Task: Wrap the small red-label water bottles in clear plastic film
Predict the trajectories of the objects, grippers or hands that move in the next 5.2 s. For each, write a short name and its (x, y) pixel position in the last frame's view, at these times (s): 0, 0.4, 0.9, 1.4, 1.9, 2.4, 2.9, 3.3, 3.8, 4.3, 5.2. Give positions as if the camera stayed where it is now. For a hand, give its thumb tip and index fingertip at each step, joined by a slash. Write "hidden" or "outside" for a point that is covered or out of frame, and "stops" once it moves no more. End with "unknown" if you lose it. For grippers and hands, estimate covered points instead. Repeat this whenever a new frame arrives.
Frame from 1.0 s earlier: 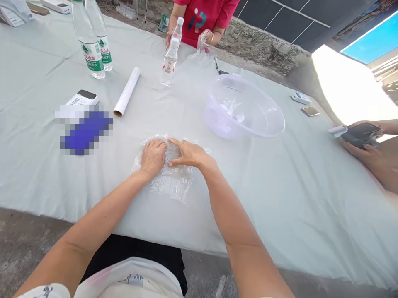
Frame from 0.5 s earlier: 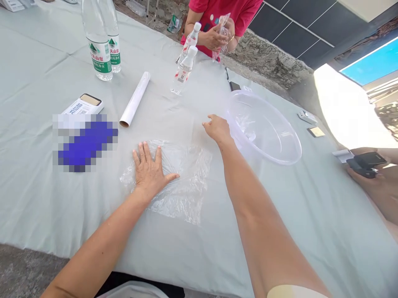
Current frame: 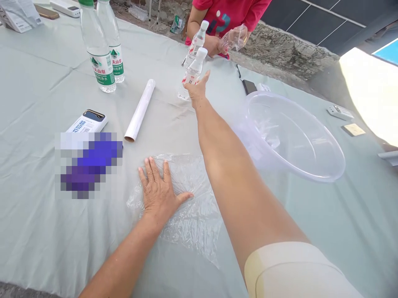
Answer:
small red-label water bottle: (192, 75) (210, 98) (225, 223) (210, 216) (213, 219) (213, 219) (208, 216) (207, 213) (207, 213) (205, 212) (194, 214)
clear plastic film sheet: (180, 203) (180, 203) (180, 203) (180, 203) (180, 203) (170, 218) (178, 230) (169, 213) (165, 212) (166, 211) (158, 205)
left hand: (189, 193)/(163, 162) (190, 193)/(162, 160) (190, 193)/(160, 162) (183, 187)/(155, 162) (177, 183)/(156, 161) (153, 206)/(142, 181) (224, 272)/(230, 254) (188, 203)/(194, 197) (191, 198)/(187, 176) (204, 209)/(192, 182) (183, 196)/(191, 188)
right hand: (185, 85)/(195, 70) (204, 104)/(204, 107) (217, 208)/(229, 217) (216, 202)/(219, 211) (191, 253)/(182, 240) (219, 293)/(207, 290) (228, 221)/(217, 211) (215, 176)/(211, 174) (231, 205)/(227, 215) (218, 232)/(221, 223) (213, 198)/(208, 185)

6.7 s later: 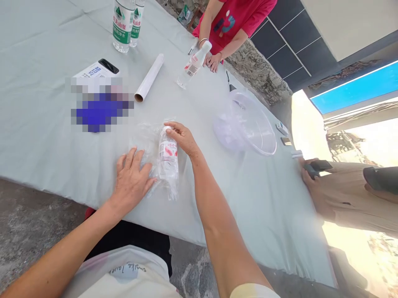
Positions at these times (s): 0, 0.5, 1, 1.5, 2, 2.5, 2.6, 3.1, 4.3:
small red-label water bottle: (169, 154) (167, 149) (179, 161) (168, 165) (167, 156) (169, 150) (167, 145) (194, 148) (193, 137)
clear plastic film sheet: (155, 157) (156, 155) (168, 157) (166, 163) (165, 155) (164, 149) (163, 145) (192, 147) (193, 137)
left hand: (152, 172)/(149, 171) (187, 184)/(178, 173) (164, 178)/(169, 169) (151, 163)/(148, 161) (149, 141)/(138, 150) (178, 157)/(179, 148) (165, 161)/(178, 151) (203, 154)/(188, 146) (178, 130)/(184, 129)
right hand: (167, 131)/(164, 127) (158, 125)/(154, 121) (206, 137)/(205, 136) (192, 171)/(187, 159) (217, 153)/(215, 147) (186, 151)/(189, 135) (187, 153)/(186, 140) (216, 151)/(210, 146) (213, 130)/(215, 120)

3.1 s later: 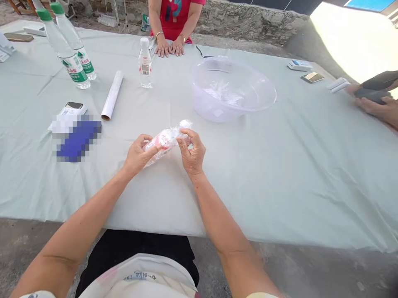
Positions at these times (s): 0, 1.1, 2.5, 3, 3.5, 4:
small red-label water bottle: (164, 142) (161, 133) (172, 73) stops
clear plastic film sheet: (164, 142) (161, 133) (172, 73) stops
clear plastic film sheet: hidden hidden hidden (163, 149) (176, 145) (180, 157)
left hand: (163, 145)/(155, 143) (143, 133)/(149, 129) (154, 134)/(160, 133) (154, 135)/(165, 141) (156, 139)/(155, 135) (167, 148)/(164, 146)
right hand: (178, 137)/(176, 134) (152, 121)/(144, 113) unknown

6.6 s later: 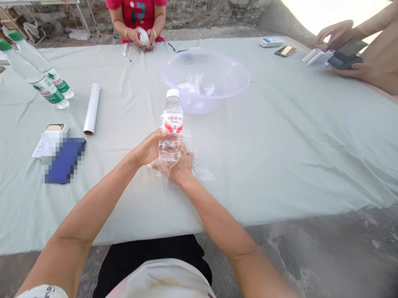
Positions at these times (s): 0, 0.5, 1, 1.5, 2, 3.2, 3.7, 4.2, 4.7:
small red-label water bottle: (172, 127) (139, 165) (121, 165) (118, 169) (139, 173) (135, 172) (133, 177) (150, 178) (171, 181)
clear plastic film sheet: (187, 161) (177, 164) (172, 168) (167, 180) (168, 171) (164, 174) (163, 184) (167, 176) (176, 180)
left hand: (175, 126)/(180, 134) (142, 166)/(150, 160) (126, 167)/(135, 162) (124, 173)/(134, 164) (148, 179)/(144, 177) (125, 194)/(126, 199) (124, 190)/(123, 190) (151, 202)/(158, 209) (188, 223)/(200, 217)
right hand: (152, 159)/(161, 144) (158, 158)/(168, 145) (194, 138)/(200, 127) (151, 156)/(149, 157) (158, 134)/(158, 137) (139, 184)/(141, 160) (155, 157)/(133, 144) (163, 163)/(152, 157) (187, 169)/(178, 155)

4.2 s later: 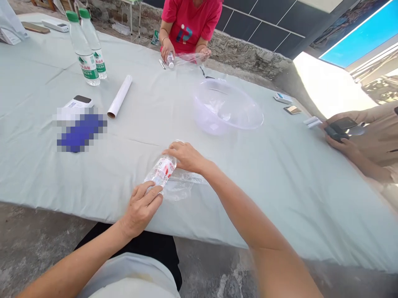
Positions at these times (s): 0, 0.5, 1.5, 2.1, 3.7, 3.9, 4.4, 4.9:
small red-label water bottle: (162, 172) (174, 182) (171, 180) (172, 187) (178, 165) (170, 159) (163, 138) (174, 92)
clear plastic film sheet: (172, 177) (177, 184) (173, 182) (173, 187) (177, 165) (169, 158) (162, 137) (173, 91)
left hand: (155, 194)/(159, 202) (181, 224)/(193, 222) (163, 225)/(171, 216) (137, 199)/(138, 196) (160, 150)/(164, 158) (154, 149)/(153, 153) (137, 136)/(140, 130) (148, 140)/(151, 138)
right hand: (171, 165)/(162, 156) (191, 177)/(186, 163) (190, 167)/(183, 164) (200, 186)/(194, 172) (205, 157)/(196, 154) (177, 142)/(178, 149) (176, 113)/(173, 121) (167, 72)/(170, 74)

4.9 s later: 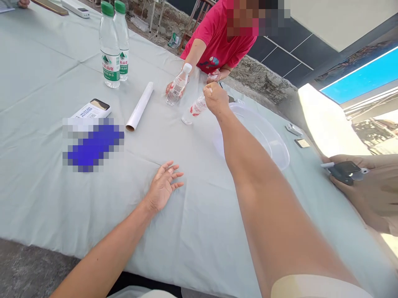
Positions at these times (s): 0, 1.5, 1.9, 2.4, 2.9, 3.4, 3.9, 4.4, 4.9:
small red-label water bottle: (178, 85) (175, 96) (179, 168) (160, 167) (166, 177) (173, 184) stops
small red-label water bottle: (198, 107) (218, 73) stops
clear plastic film sheet: (198, 107) (218, 73) stops
clear plastic film sheet: hidden hidden hidden (250, 143) (263, 140) (224, 188) (215, 202) (210, 206) (214, 202)
left hand: (173, 169)/(173, 163) (172, 168)/(169, 161) (179, 181)/(168, 155) (172, 176)/(152, 153) (172, 181)/(166, 162) (218, 198)/(211, 194) (220, 209)/(211, 208) (204, 189)/(197, 196) (185, 180)/(185, 189)
right hand: (200, 88)/(201, 90) (168, 97)/(171, 90) (184, 161)/(189, 153) (253, 141)/(250, 136) (266, 132)/(262, 130) (234, 204)/(220, 203) (219, 202)/(209, 199) (228, 202)/(228, 201) (252, 208)/(251, 203)

